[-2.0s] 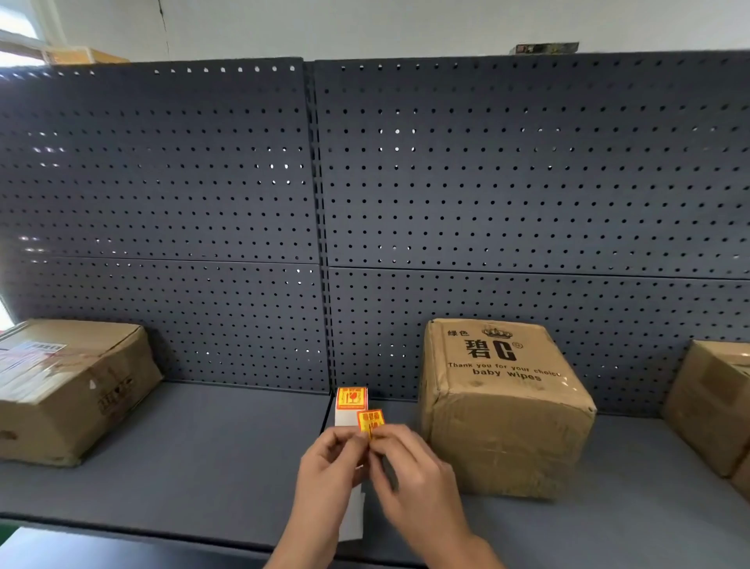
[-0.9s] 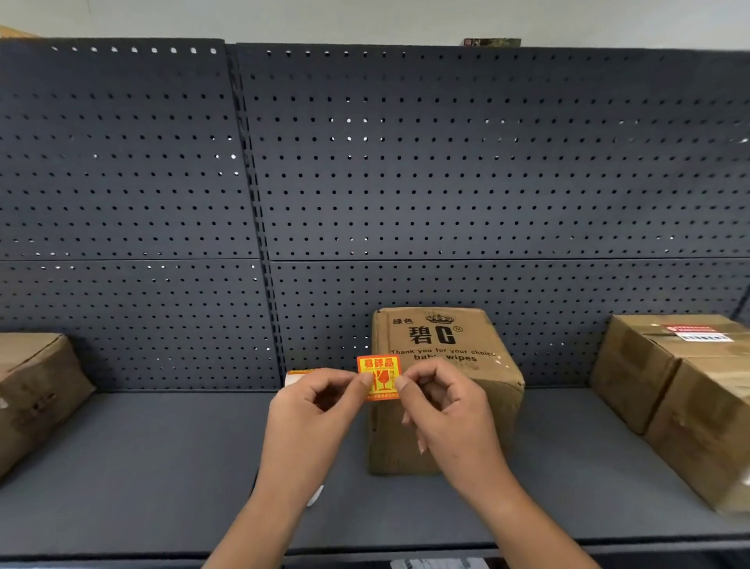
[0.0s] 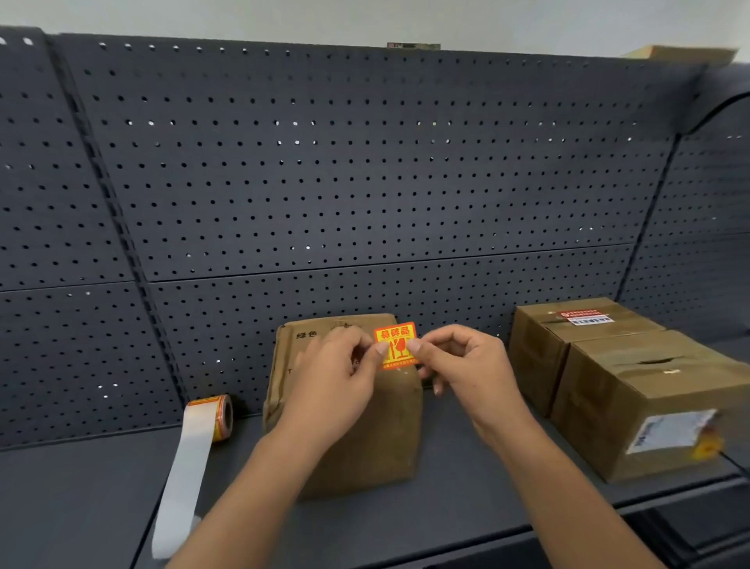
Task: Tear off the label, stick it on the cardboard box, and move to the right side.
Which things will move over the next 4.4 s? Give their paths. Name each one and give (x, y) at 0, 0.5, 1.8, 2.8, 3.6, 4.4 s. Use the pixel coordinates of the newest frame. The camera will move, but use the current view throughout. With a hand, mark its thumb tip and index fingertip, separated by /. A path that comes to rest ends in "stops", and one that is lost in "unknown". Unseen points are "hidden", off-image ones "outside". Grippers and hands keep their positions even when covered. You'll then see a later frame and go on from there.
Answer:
yellow and red fragile label: (397, 346) (394, 350) (393, 367) (389, 371) (390, 375) (395, 379)
left hand: (385, 340)/(376, 360) (384, 343)/(379, 355) (387, 360)/(378, 364) (382, 360)/(374, 357) stops
right hand: (413, 344)/(417, 349) (411, 345)/(415, 349) (402, 362)/(410, 370) (394, 360)/(408, 371) (397, 365)/(412, 368) (413, 369)/(416, 387)

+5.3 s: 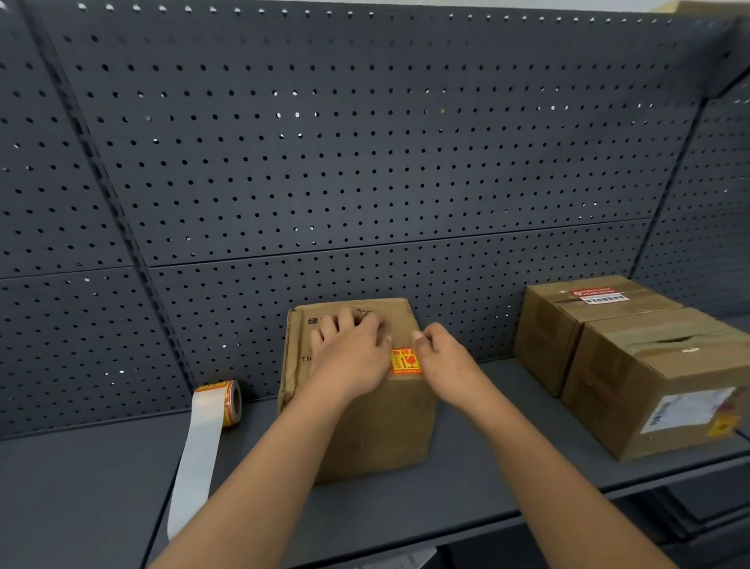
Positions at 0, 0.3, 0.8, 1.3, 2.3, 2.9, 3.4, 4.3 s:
baby wipes cardboard box: (359, 389) (359, 389) (359, 389) (356, 390) (373, 370) (395, 387) (392, 396) (389, 395)
yellow and red fragile label: (405, 361) (405, 361) (411, 360) (401, 359) (399, 330) hidden hidden hidden
left hand: (392, 330)/(382, 316) (397, 333)/(380, 310) (389, 334)/(388, 313) (298, 344)/(273, 337) (306, 362)/(327, 367) (310, 411)/(326, 418) (312, 441)/(334, 447) (330, 345)/(334, 345)
right hand: (412, 329)/(417, 350) (409, 332)/(412, 348) (419, 332)/(415, 351) (410, 337)/(411, 329) (407, 302)/(391, 305) (321, 334)/(345, 312) (303, 355)/(323, 347) (431, 341)/(422, 349)

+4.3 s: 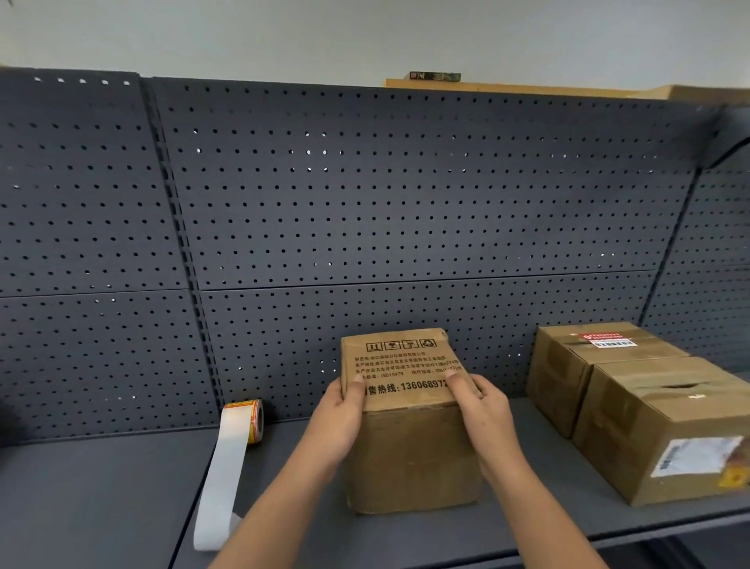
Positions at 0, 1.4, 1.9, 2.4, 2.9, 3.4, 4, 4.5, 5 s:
baby wipes cardboard box: (410, 419) (388, 416) (387, 422) (394, 414) (387, 410) stops
yellow and red fragile label: hidden hidden hidden hidden hidden hidden (232, 453) (233, 466) (228, 527)
roll of yellow labels with white backing strip: (241, 422) (241, 422) (241, 422) (241, 422) (241, 422) (241, 422) (239, 444) (245, 452) (244, 474)
left hand: (358, 369)/(360, 370) (301, 443)/(314, 437) (321, 376)/(334, 374) (335, 380)/(329, 359) (276, 425)/(273, 406) (231, 468)/(197, 459) (227, 560)/(223, 540) (211, 438)/(206, 443) (237, 442)/(230, 466)
right hand: (450, 371)/(441, 378) (301, 400)/(339, 378) (369, 354)/(369, 372) (441, 371)/(435, 361) (408, 383)/(398, 374) (265, 450)/(250, 439) (228, 453)/(249, 452) (240, 467)/(232, 469) (226, 533)/(241, 475)

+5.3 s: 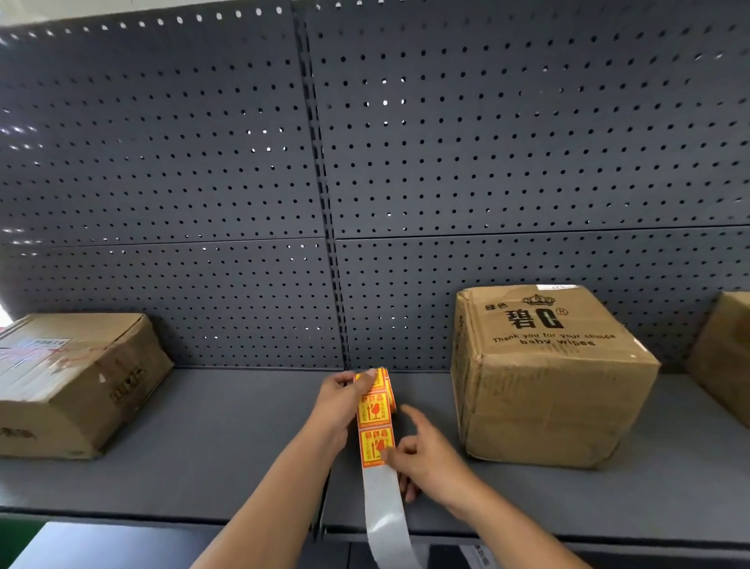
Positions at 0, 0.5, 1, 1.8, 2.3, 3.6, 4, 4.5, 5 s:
yellow and red fragile label: (376, 446) (383, 424) (380, 419) (374, 410) (379, 406) (367, 399) (352, 367) (352, 367) (373, 375)
roll of yellow labels with white backing strip: (376, 391) (381, 372) stops
left hand: (375, 375)/(358, 379) (382, 361)/(366, 354) (366, 363)/(348, 355) (377, 424)/(381, 405) (379, 422)/(381, 410) (347, 390)/(354, 395) (330, 363)/(336, 367) (331, 367)/(337, 367) (382, 400)/(381, 391)
right hand: (380, 455)/(399, 405) (390, 429)/(388, 428) (393, 430)/(388, 437) (383, 423)/(373, 428) (386, 424)/(379, 424) (401, 414)/(391, 419) (405, 419)/(396, 425) (405, 387)/(395, 395) (388, 373)/(379, 378)

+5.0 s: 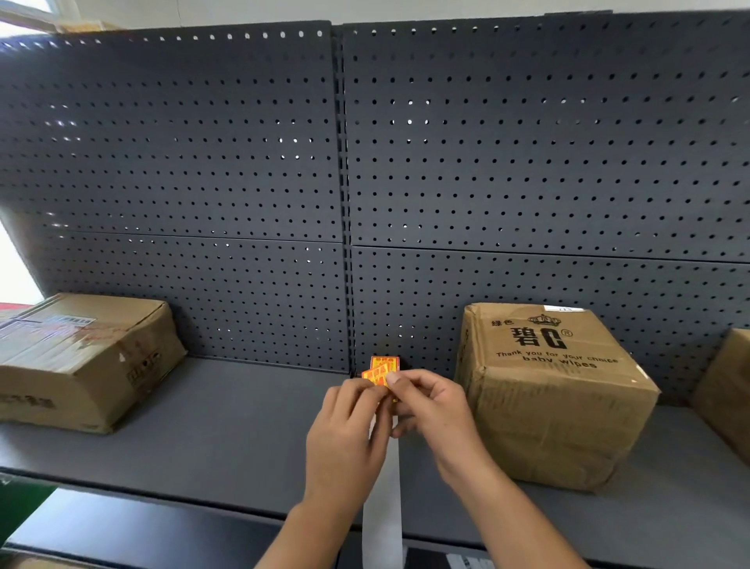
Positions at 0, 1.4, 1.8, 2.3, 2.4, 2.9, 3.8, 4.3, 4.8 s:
yellow and red fragile label: (377, 377) (477, 353) (554, 344) (622, 341) (629, 344) (633, 360) (627, 365) (623, 368) (625, 374)
left hand: (384, 401)/(384, 393) (456, 357)/(448, 350) (532, 343)/(525, 333) (603, 339)/(591, 332) (614, 341)/(600, 335) (623, 358)/(615, 354) (614, 365)/(611, 359) (614, 368)/(611, 361) (611, 368)/(612, 367)
right hand: (392, 376)/(384, 380) (496, 359)/(498, 354) (571, 351)/(575, 348) (637, 344)/(647, 342) (642, 346)/(649, 345) (639, 359)/(642, 353) (638, 367)/(634, 364) (635, 369)/(629, 365) (642, 374)/(634, 370)

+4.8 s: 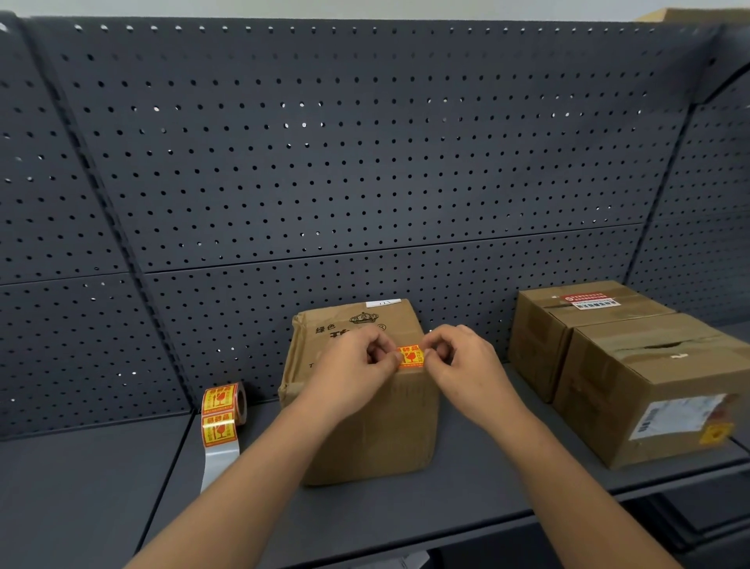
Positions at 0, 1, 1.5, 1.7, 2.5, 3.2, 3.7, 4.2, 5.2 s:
baby wipes cardboard box: (363, 392) (363, 392) (363, 392) (363, 392) (363, 392) (363, 392) (366, 389) (363, 371) (373, 403)
yellow and red fragile label: (410, 357) (403, 356) (404, 360) (407, 358) (408, 360) (399, 355) (412, 354) (426, 394) (419, 468)
left hand: (400, 353)/(400, 353) (394, 342)/(387, 354) (391, 340)/(386, 329) (396, 342)/(384, 328) (400, 350)/(393, 330) (335, 321)/(345, 307) (320, 347)/(314, 359) (310, 389)/(302, 358) (274, 381)/(284, 361)
right hand: (428, 352)/(421, 351) (416, 329)/(422, 344) (412, 334)/(422, 348) (413, 331)/(417, 347) (418, 346)/(409, 355) (426, 335)/(416, 357) (398, 340)/(399, 339) (422, 381)/(423, 342) (459, 394)/(444, 359)

